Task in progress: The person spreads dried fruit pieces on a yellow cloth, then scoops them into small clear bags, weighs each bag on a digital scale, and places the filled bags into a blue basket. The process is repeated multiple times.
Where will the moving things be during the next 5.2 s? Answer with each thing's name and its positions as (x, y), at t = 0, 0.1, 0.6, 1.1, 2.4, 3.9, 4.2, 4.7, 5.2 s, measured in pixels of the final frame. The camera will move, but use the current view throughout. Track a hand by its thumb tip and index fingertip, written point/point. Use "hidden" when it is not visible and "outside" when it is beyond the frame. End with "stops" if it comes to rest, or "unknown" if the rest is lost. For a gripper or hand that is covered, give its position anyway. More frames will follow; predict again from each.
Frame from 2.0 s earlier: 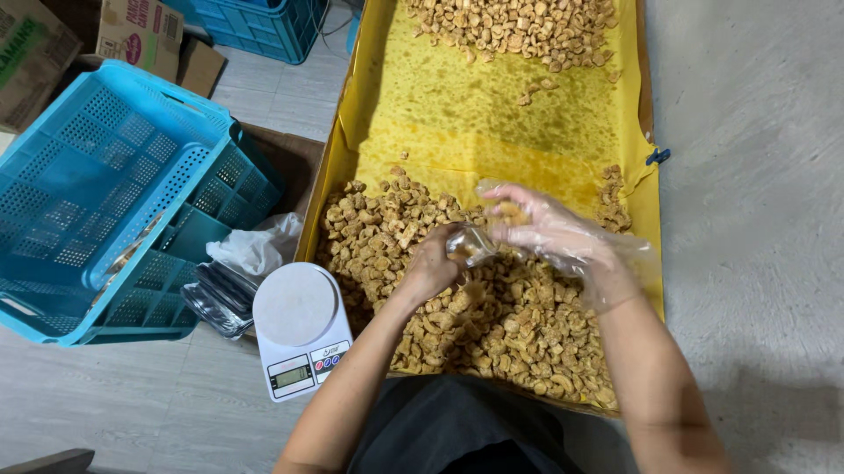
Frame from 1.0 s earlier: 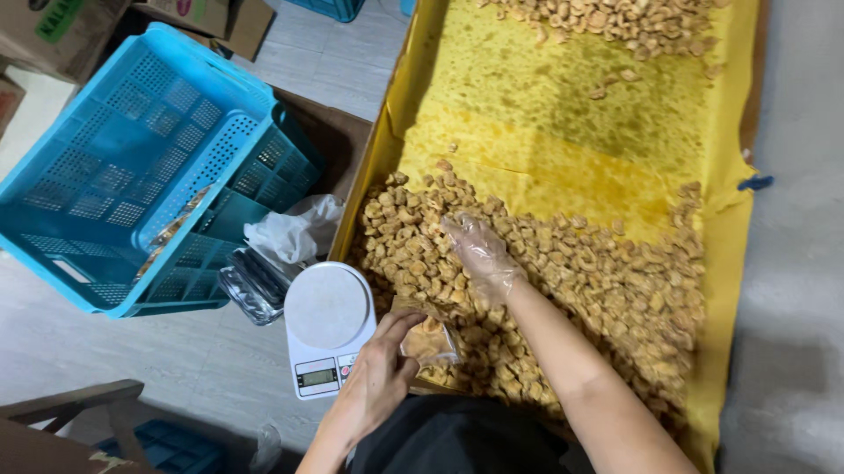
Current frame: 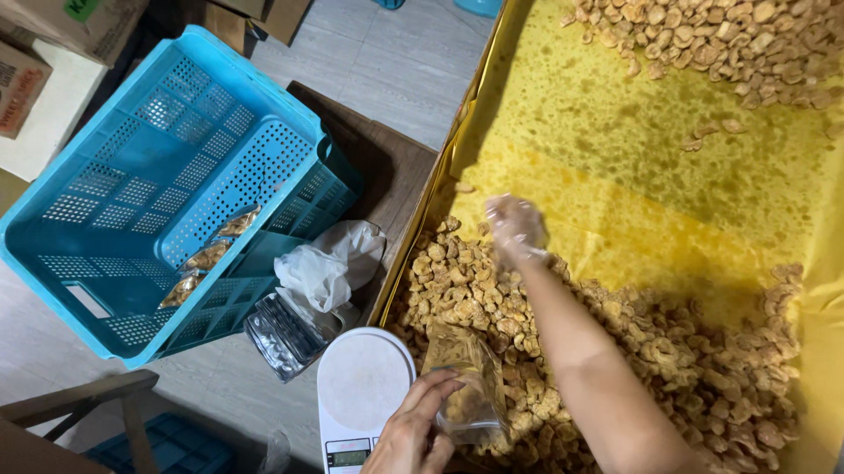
clear plastic pouch: (466, 386) (468, 390) (477, 433) outside (575, 453) (639, 441) outside (518, 453) (539, 463)
left hand: (436, 436)/(455, 381) (438, 442)/(456, 388) outside/(461, 424) outside/(557, 451) outside/(570, 413) (615, 466)/(626, 402) outside/(611, 446) outside/(509, 420) outside/(536, 426)
right hand: (490, 209)/(490, 203) (451, 221)/(460, 214) (467, 335)/(461, 298) (611, 411)/(615, 373) (589, 431)/(587, 374) outside (702, 461)/(681, 430) (506, 417)/(527, 359) (528, 389)/(531, 371)

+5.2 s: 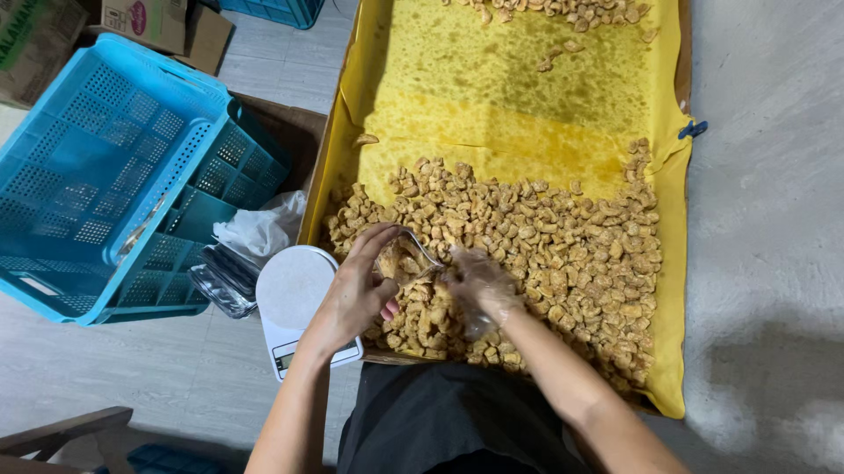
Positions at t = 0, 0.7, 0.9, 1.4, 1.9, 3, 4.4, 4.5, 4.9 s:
clear plastic pouch: (407, 255) (492, 249) (496, 252) (486, 258) (481, 247) (485, 249) (247, 296) (242, 302) (227, 307)
left hand: (393, 286)/(401, 230) (488, 270)/(486, 225) (500, 273)/(492, 223) (487, 266)/(483, 229) (469, 259)/(473, 217) (471, 271)/(478, 233) (228, 311)/(222, 270) (225, 312)/(215, 275) (176, 345)/(136, 308)
right hand: (442, 271)/(441, 256) (575, 207)/(544, 195) (532, 221)/(531, 186) (497, 248)/(498, 213) (581, 206)/(591, 190) (519, 244)/(508, 225) (483, 284)/(485, 265) stops

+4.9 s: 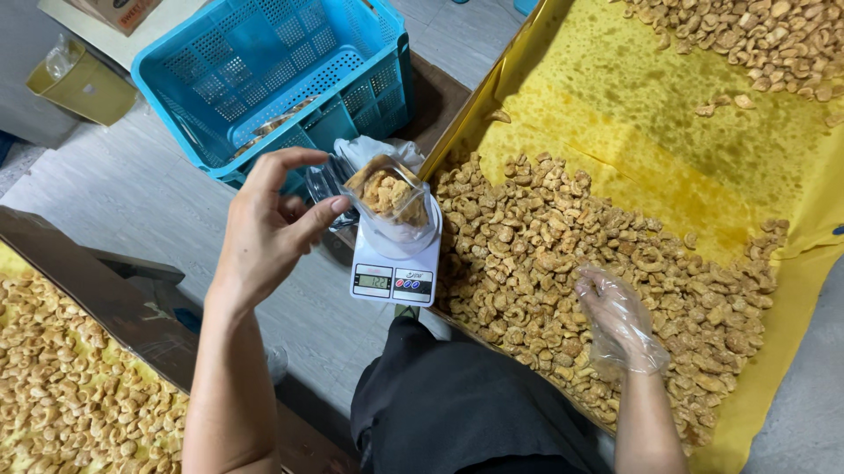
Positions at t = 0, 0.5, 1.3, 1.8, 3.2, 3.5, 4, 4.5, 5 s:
clear plastic pouch: (392, 194) (398, 199) (622, 166) (601, 208) (593, 225) (607, 219) (586, 288) (545, 327) (537, 312)
left hand: (346, 205)/(322, 162) (385, 233)/(375, 204) (613, 123)/(595, 129) (642, 190)/(655, 165) (628, 216)/(612, 182) (652, 193)/(628, 188) (615, 227)/(590, 219) (559, 259)/(542, 264) (565, 239)/(557, 238)
right hand: (574, 287)/(582, 272) (568, 290)/(576, 275) (639, 243)/(604, 216) (620, 266)/(619, 241) (601, 277)/(591, 248) (603, 270)/(592, 237) (755, 342)/(693, 261) (597, 260)/(566, 242) (603, 265)/(585, 237)

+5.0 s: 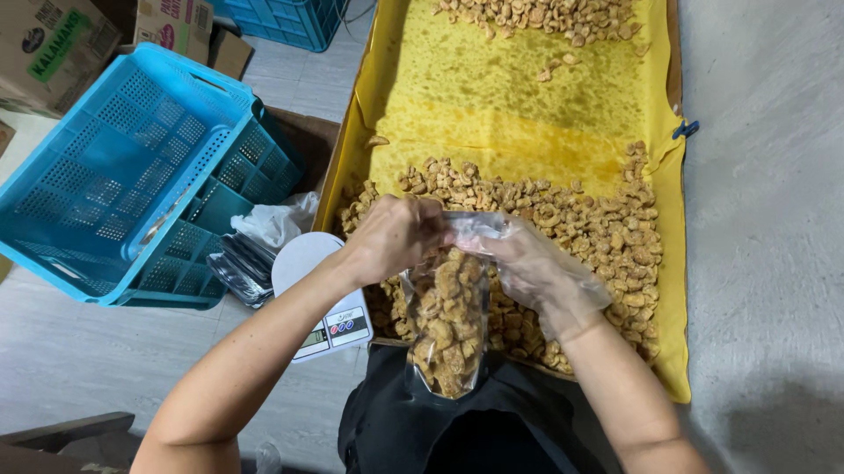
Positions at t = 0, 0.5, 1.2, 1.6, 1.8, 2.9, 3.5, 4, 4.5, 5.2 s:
clear plastic pouch: (448, 308) (446, 309) (438, 306) (400, 324) (309, 292) (244, 180) (209, 176) (209, 176) (209, 176) hidden
clear plastic pouch: hidden hidden hidden hidden hidden hidden hidden hidden (254, 283) (458, 234)
left hand: (444, 234)/(439, 237) (434, 239)/(431, 230) (408, 254)/(387, 251) (379, 260)/(378, 244) (270, 266)/(295, 242) (242, 170)/(241, 160) (197, 211)/(199, 226) (243, 299)/(263, 295) (248, 289)/(252, 293) (487, 268)/(471, 272)
right hand: (480, 245)/(462, 226) (488, 261)/(463, 240) (465, 236)/(462, 243) (405, 251)/(393, 256) (366, 229)/(356, 222) (359, 227)/(362, 230) (309, 199)/(292, 181) (300, 235)/(302, 235) (383, 237)/(384, 236) (493, 257)/(484, 265)

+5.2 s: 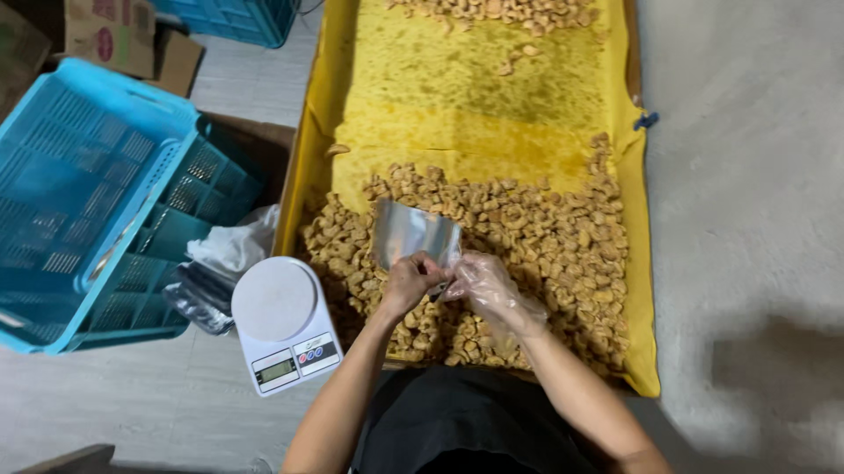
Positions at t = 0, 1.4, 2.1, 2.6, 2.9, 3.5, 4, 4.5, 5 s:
clear plastic pouch: (417, 241) (446, 218) (444, 247) (441, 241) (453, 245) (495, 282) (391, 212) (373, 229) (454, 248)
left hand: (450, 272)/(435, 277) (434, 249)/(416, 200) (391, 230)/(389, 239) (389, 228)/(379, 201) (383, 220)/(391, 233) (439, 245)/(476, 222) (353, 236)/(381, 192) (350, 249)/(362, 209) (440, 266)/(446, 226)
right hand: (452, 264)/(444, 272) (460, 239)/(451, 228) (492, 274)/(477, 259) (488, 296)/(469, 270) (508, 258)/(495, 254) (479, 237)/(465, 222) (457, 361)/(451, 300) (473, 321)/(451, 278) (523, 236)/(522, 209)

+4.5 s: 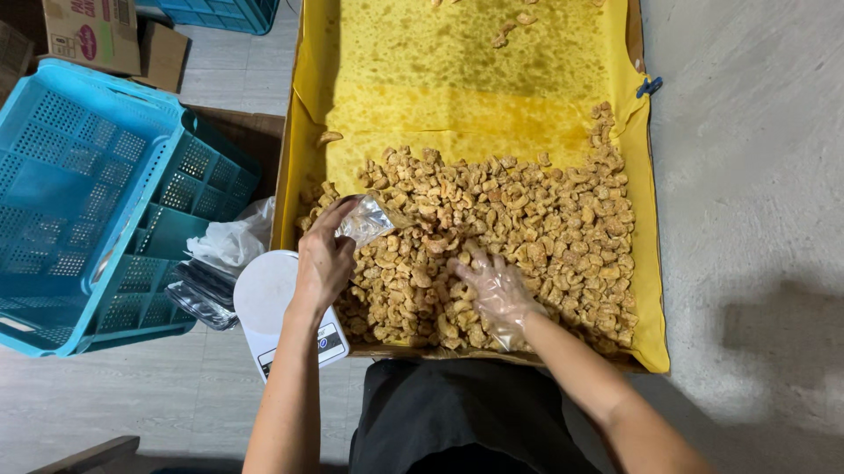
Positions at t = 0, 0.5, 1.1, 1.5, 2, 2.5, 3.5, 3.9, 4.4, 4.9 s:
clear plastic pouch: (365, 220) (450, 235) (488, 222) (446, 224) (430, 223) (437, 221) (471, 223) (446, 220) (419, 229) (412, 228)
handful of dried fruit pieces: hidden (514, 227) (500, 215) hidden hidden hidden hidden hidden hidden hidden
left hand: (343, 242)/(353, 200) (436, 254)/(441, 213) (476, 251)/(472, 204) (431, 241)/(431, 198) (414, 238)/(413, 197) (420, 240)/(419, 197) (470, 250)/(458, 199) (437, 242)/(443, 197) (404, 251)/(415, 208) (396, 247)/(402, 206)
right hand: (475, 306)/(451, 265) (520, 219)/(519, 191) (526, 182)/(512, 197) (672, 197)/(642, 185) (499, 260)/(526, 228) (509, 275)/(508, 246) (497, 178)/(496, 155) (578, 174)/(560, 161) (481, 240)/(471, 200) (472, 258)/(468, 236)

